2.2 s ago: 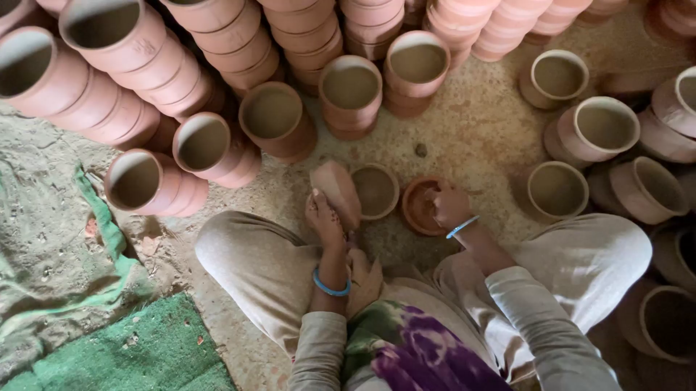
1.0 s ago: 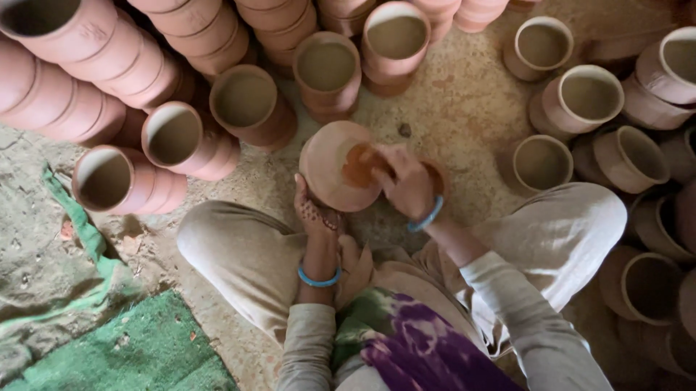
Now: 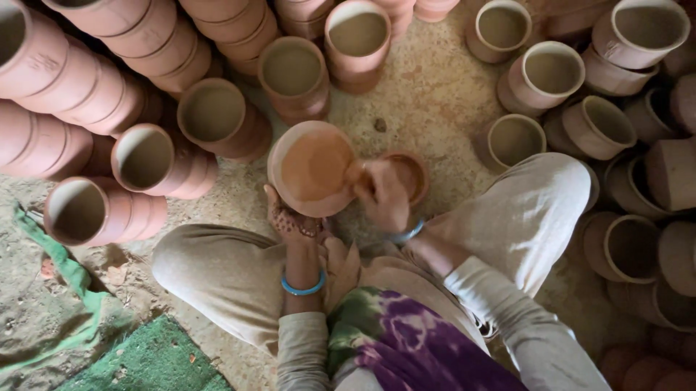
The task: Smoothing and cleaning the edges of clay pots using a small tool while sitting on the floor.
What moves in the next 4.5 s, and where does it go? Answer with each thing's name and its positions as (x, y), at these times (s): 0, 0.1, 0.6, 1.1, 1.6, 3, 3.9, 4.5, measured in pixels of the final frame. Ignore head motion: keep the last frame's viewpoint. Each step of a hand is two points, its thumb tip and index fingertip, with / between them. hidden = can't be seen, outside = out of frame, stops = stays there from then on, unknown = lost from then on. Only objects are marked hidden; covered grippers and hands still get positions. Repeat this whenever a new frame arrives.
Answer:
clay pot: (313, 168) (316, 169) (325, 173) (332, 170) (305, 168) (342, 180) (345, 189) (346, 194)
small clay-stained sponge: (357, 174) (337, 198) (345, 133) (319, 200) (328, 194) (352, 140) (349, 178) (353, 188)
left hand: (265, 186)/(287, 165) (267, 185)/(290, 164) (285, 185)/(306, 174) (289, 187)/(306, 179) (280, 208)/(289, 188) (294, 186)/(313, 173) (299, 180)/(343, 165) (290, 178)/(342, 168)
right hand: (354, 184)/(360, 167) (340, 206)/(339, 191) (344, 144)/(343, 119) (335, 217)/(310, 213) (344, 205)/(332, 193) (358, 149)/(341, 130) (360, 181)/(352, 172) (354, 201)/(347, 190)

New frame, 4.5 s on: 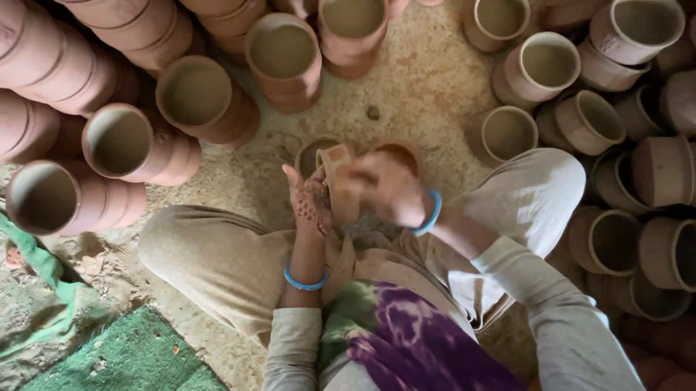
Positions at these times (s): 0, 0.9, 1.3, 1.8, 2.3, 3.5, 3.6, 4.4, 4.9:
clay pot: (340, 182) (353, 177) (353, 175) (356, 181) (353, 177) (355, 175) (354, 179) (348, 169) (346, 172)
small clay-stained sponge: (350, 177) (360, 163) (367, 143) (377, 145) (373, 147) (353, 205) (360, 168) (358, 187) (353, 200)
left hand: (282, 166)/(337, 156) (291, 167)/(347, 176) (298, 172)/(349, 178) (288, 168)/(345, 172) (296, 170)/(350, 169) (289, 164)/(345, 157) (300, 167)/(353, 161) (289, 161)/(350, 157) (290, 164)/(346, 158)
right hand: (351, 191)/(344, 180) (387, 188)/(350, 176) (382, 153)/(358, 135) (380, 156)/(372, 139) (379, 164)/(367, 140) (372, 218)/(350, 213) (360, 187)/(353, 155) (380, 201)/(355, 192) (372, 210)/(349, 202)

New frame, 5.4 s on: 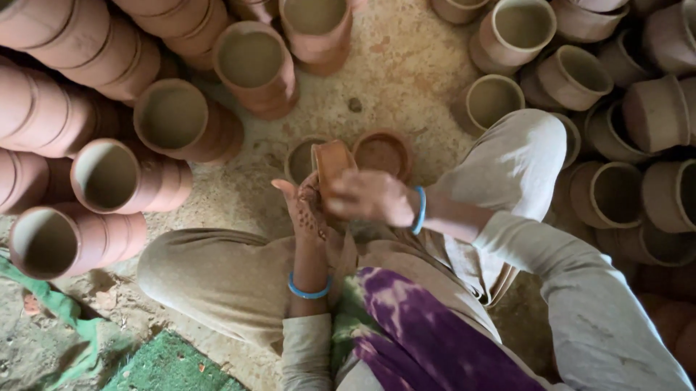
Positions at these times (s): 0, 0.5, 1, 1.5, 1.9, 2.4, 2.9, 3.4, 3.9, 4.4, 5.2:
clay pot: (333, 174) (333, 174) (334, 165) (346, 185) (329, 170) (336, 185) (312, 169) (260, 153) (273, 157) (294, 176) (284, 184)
small clay-stained sponge: (335, 198) (333, 203) (336, 192) (351, 137) (332, 196) (355, 133) (326, 198) (346, 149) (333, 136) (328, 141) (318, 196)
left hand: (276, 181)/(331, 165) (259, 176)/(329, 152) (260, 175)/(327, 152) (279, 192)/(333, 175) (273, 185)/(330, 167) (247, 211)/(309, 194) (241, 177)/(300, 150) (243, 132)/(252, 129) (287, 162)/(289, 152) (323, 200)/(314, 183) (201, 180)/(199, 158)
right hand: (357, 204)/(331, 205) (360, 210)/(335, 213) (361, 205)/(339, 206) (354, 139)/(338, 129) (344, 211)/(327, 202) (359, 138)/(347, 131) (345, 209)/(323, 207) (345, 157)/(337, 142) (339, 138)/(332, 125) (332, 147)/(324, 133) (333, 201)/(312, 206)

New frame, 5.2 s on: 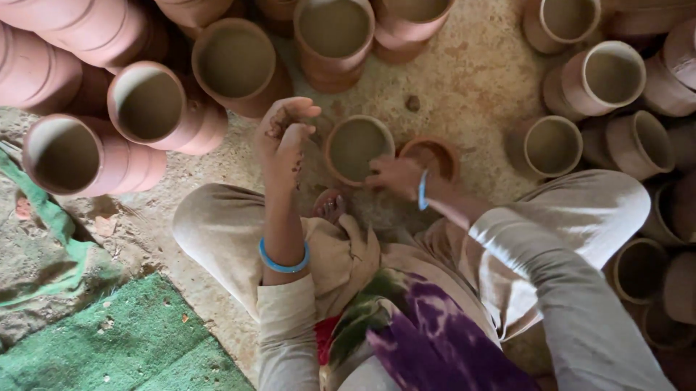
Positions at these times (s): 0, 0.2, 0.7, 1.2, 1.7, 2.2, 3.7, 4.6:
clay pot: (359, 150) (359, 150) (359, 150) (359, 150) (359, 150) (359, 150) (343, 143) outside
small clay-stained sponge: (373, 177) (394, 129) (323, 135) (371, 197) (317, 147) (399, 154) (550, 43) (600, 48)
left hand: (300, 126)/(307, 103) (302, 127)/(311, 105) (301, 129)/(309, 107) (305, 123)/(314, 100) (308, 128)/(316, 105) (313, 130)/(323, 106) (364, 168)/(358, 165) (418, 9)/(423, 7)
right hand: (387, 186)/(365, 185) (405, 143)/(390, 131) (333, 157)/(324, 151) (373, 196)/(366, 189) (322, 166)/(311, 160) (398, 154)/(393, 149) (553, 57)/(571, 42) (600, 68)/(626, 49)

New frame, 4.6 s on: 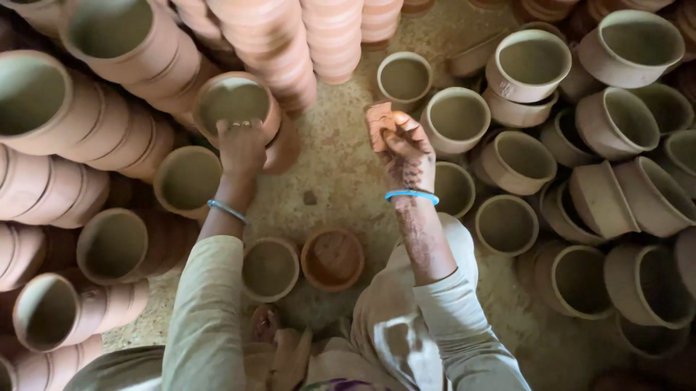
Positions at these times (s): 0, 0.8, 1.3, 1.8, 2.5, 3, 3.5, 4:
clay pot: (236, 111) (256, 105) stops
clay pot: (451, 190) (451, 190) (437, 177) (304, 181) (340, 300) (333, 303) (243, 252) (255, 242)
small clay-stained sponge: (381, 124) (380, 90) (394, 92) (372, 111) (333, 225) (340, 233) (328, 236) (291, 244)
left hand: (253, 137)/(256, 133) (363, 122)/(371, 115) (356, 136)/(364, 131) (268, 203)/(276, 190) (343, 329)/(339, 322) (333, 329)/(330, 324) (183, 278)/(207, 260) (199, 276)/(219, 255)
right hand: (391, 137)/(400, 118) (388, 108)/(393, 85) (400, 110)/(404, 87) (380, 122)/(388, 83) (338, 228)/(327, 218) (343, 238)/(338, 231) (337, 249)/(327, 241) (295, 256)/(297, 227)

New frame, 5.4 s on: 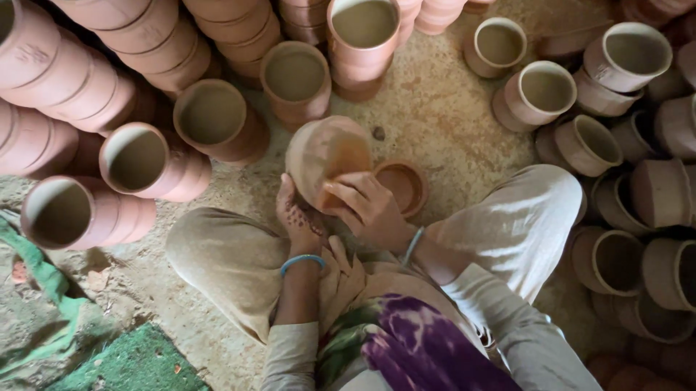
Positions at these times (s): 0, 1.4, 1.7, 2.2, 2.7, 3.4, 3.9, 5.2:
clay pot: (328, 163) (326, 169) (339, 180) (310, 162) (341, 181) (327, 164) (336, 185) (350, 185)
small clay-stained sponge: (333, 195) (362, 210) (324, 180) (349, 211) (368, 139) (377, 143) (361, 162) (354, 157)
left hand: (280, 178)/(299, 164) (279, 176)/(304, 166) (296, 176)/(314, 170) (266, 182)/(289, 164) (280, 181)/(302, 170) (274, 181)/(296, 165) (297, 170)/(338, 161) (306, 179)/(348, 184)
right hand: (339, 203)/(334, 180) (367, 224)/(351, 220) (337, 195)/(319, 180) (356, 216)/(348, 205) (379, 151)/(361, 129) (372, 157)/(379, 139) (356, 176)/(362, 154) (367, 172)/(343, 157)

